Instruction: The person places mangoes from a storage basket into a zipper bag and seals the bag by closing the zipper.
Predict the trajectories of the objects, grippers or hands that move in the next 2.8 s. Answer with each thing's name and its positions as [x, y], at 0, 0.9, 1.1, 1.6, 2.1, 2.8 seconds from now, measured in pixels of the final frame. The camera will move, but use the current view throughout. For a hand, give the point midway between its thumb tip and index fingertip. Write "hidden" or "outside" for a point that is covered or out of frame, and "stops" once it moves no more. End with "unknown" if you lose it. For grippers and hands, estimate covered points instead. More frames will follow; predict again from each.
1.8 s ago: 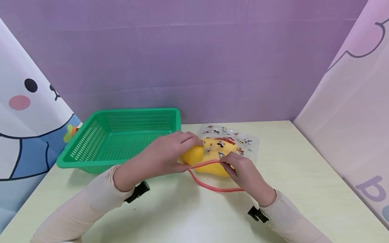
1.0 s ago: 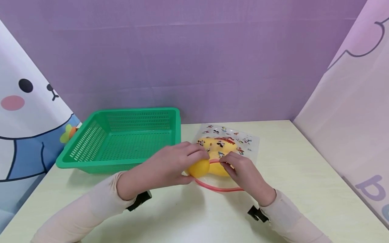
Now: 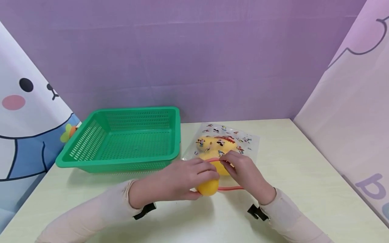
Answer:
yellow mango: [207, 184] [211, 192] [211, 191] [211, 187] [210, 184] [210, 178]
left hand: [209, 188] [213, 195] [213, 194] [215, 192] [215, 193] [216, 190]

